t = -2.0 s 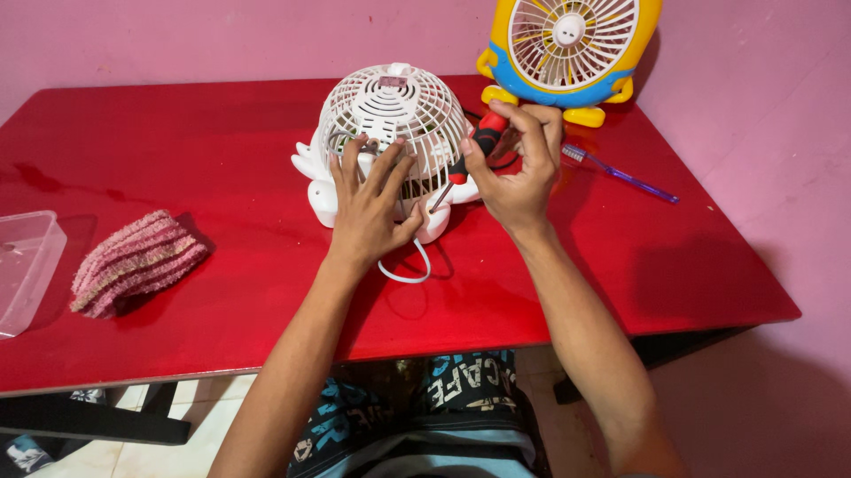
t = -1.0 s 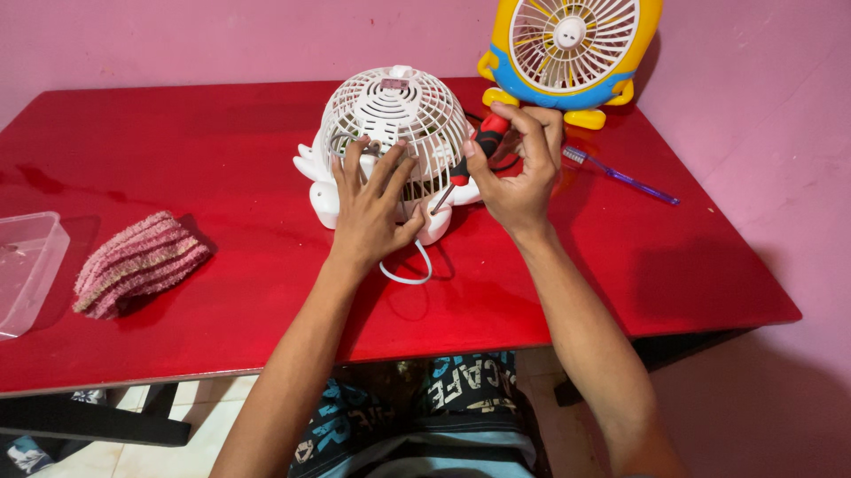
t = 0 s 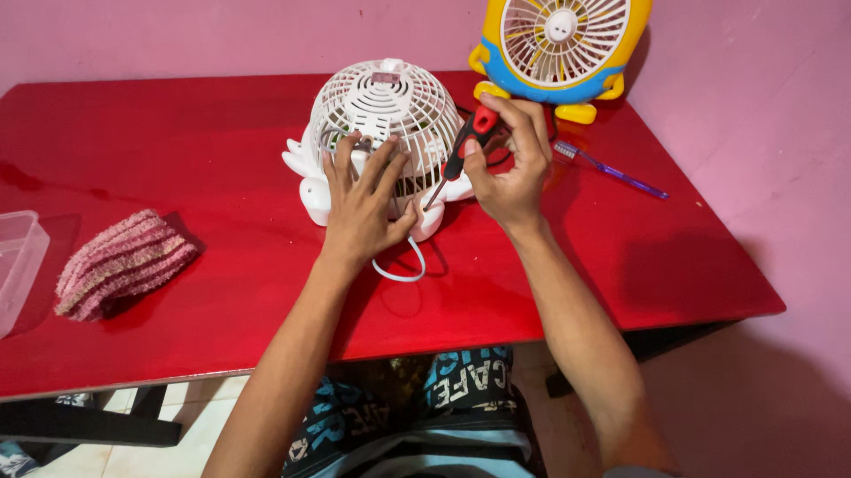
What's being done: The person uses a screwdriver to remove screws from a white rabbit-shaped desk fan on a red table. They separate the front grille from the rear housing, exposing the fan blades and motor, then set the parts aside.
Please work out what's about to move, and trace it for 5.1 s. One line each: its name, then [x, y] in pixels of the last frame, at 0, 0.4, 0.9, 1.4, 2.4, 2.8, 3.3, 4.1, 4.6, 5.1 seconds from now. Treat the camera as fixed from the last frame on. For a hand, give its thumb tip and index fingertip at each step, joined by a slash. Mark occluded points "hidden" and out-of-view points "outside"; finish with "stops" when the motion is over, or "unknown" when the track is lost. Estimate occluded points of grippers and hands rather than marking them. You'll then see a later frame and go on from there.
right hand: [474, 141]/[486, 96] [484, 146]/[485, 96] [459, 138]/[481, 94] [449, 141]/[481, 104] [470, 153]/[476, 104] [466, 152]/[475, 104] [443, 153]/[476, 105] [444, 151]/[474, 105] [445, 150]/[476, 103] [456, 144]/[477, 100]

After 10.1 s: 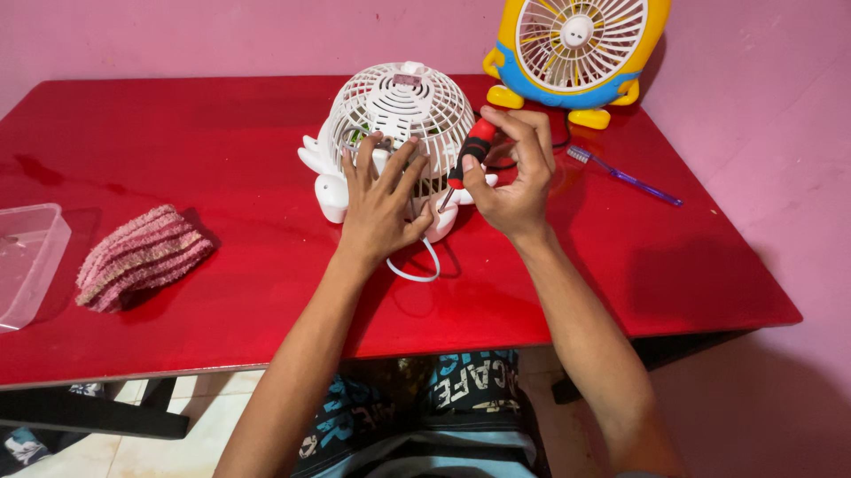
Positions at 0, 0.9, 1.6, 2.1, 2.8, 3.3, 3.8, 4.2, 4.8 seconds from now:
white rabbit-shaped desk fan: [399, 143] [400, 143] [399, 145] [395, 148] [396, 144] [400, 143] [406, 140] [407, 131] [416, 146]
red and black screwdriver: hidden hidden hidden [331, 114] outside outside [568, 50] [564, 91] [574, 132]
left hand: [430, 207]/[423, 156] [429, 210]/[423, 158] [431, 211]/[423, 159] [430, 216]/[426, 161] [430, 217]/[427, 164] [431, 224]/[427, 165] [431, 226]/[422, 162] [434, 223]/[427, 147] [420, 224]/[410, 136]
right hand: [470, 156]/[488, 112] [459, 157]/[486, 118] [453, 163]/[481, 114] [453, 168]/[481, 122] [492, 127]/[511, 79] [560, 67]/[567, 31] [524, 119]/[518, 95] [527, 136]/[522, 112] [534, 152]/[530, 123]

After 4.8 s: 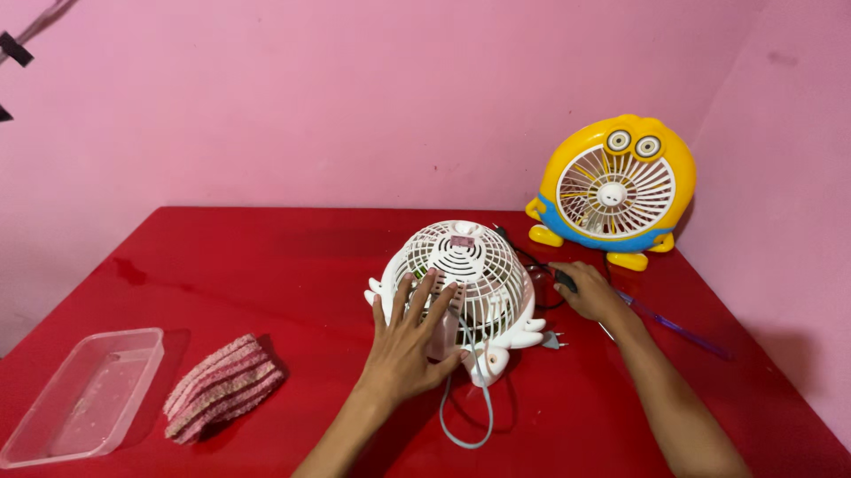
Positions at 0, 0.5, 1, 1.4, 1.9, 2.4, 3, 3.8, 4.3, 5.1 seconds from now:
white rabbit-shaped desk fan: [456, 292] [457, 289] [440, 292] [443, 293] [467, 272] [465, 266] [448, 257] [448, 264] [455, 273] [443, 278]
red and black screwdriver: [580, 296] [565, 302] [572, 346] stops
left hand: [458, 357]/[451, 285] [448, 329]/[442, 273] [464, 320]/[448, 267] [436, 315]/[446, 275] [446, 348]/[463, 309] [418, 352]/[424, 311] [417, 352]/[406, 301] [434, 360]/[399, 300] [480, 343]/[458, 282] [477, 348]/[456, 279]
right hand: [556, 288]/[551, 263] [538, 274]/[547, 245] [515, 285]/[516, 299] [516, 290]/[509, 303] [547, 270]/[537, 266] [531, 282]/[537, 265] [505, 290]/[521, 265] [498, 302]/[520, 271] [512, 308]/[526, 271] [487, 327]/[496, 291]

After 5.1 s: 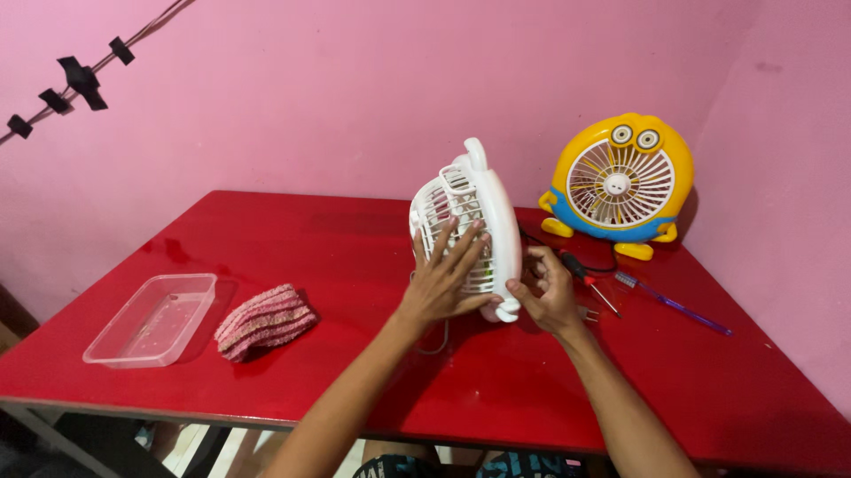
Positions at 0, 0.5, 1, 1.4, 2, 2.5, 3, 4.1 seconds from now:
white rabbit-shaped desk fan: [471, 236] [445, 232] [444, 230] [445, 229] [440, 233] [434, 227] stops
left hand: [497, 301]/[484, 236] [434, 289]/[442, 231] [447, 322]/[435, 243] [455, 325]/[454, 267] [456, 318]/[449, 266] [410, 303]/[398, 245] [405, 287]/[381, 236] [414, 279]/[412, 241]
right hand: [508, 281]/[517, 253] [469, 310]/[481, 271] [454, 318]/[476, 274] [448, 317]/[474, 276] [491, 253]/[508, 224] [478, 239]/[497, 217] [479, 259]/[495, 242] [436, 249]/[461, 222]

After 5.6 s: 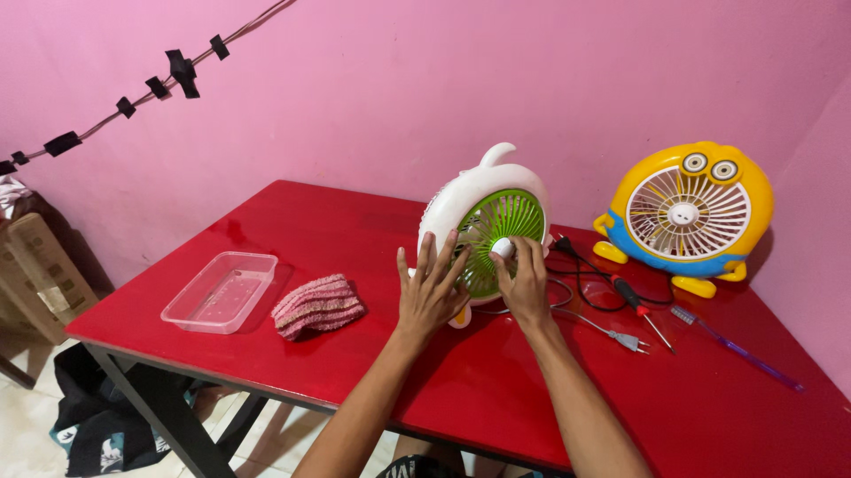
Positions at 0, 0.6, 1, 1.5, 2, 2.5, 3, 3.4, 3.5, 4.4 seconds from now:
left hand: [457, 280]/[467, 245] [460, 293]/[438, 239] [464, 304]/[452, 248] [466, 304]/[455, 248] [470, 318]/[465, 255] [460, 307]/[464, 267] [470, 301]/[471, 285] [482, 302]/[482, 286] stops
right hand: [492, 253]/[510, 236] [516, 252]/[525, 232] [482, 269]/[506, 257] [460, 281]/[494, 267] [467, 277]/[496, 267] [476, 281]/[505, 264] [480, 310]/[481, 291] [491, 307]/[492, 293] [493, 305]/[493, 292] [496, 306]/[499, 293]

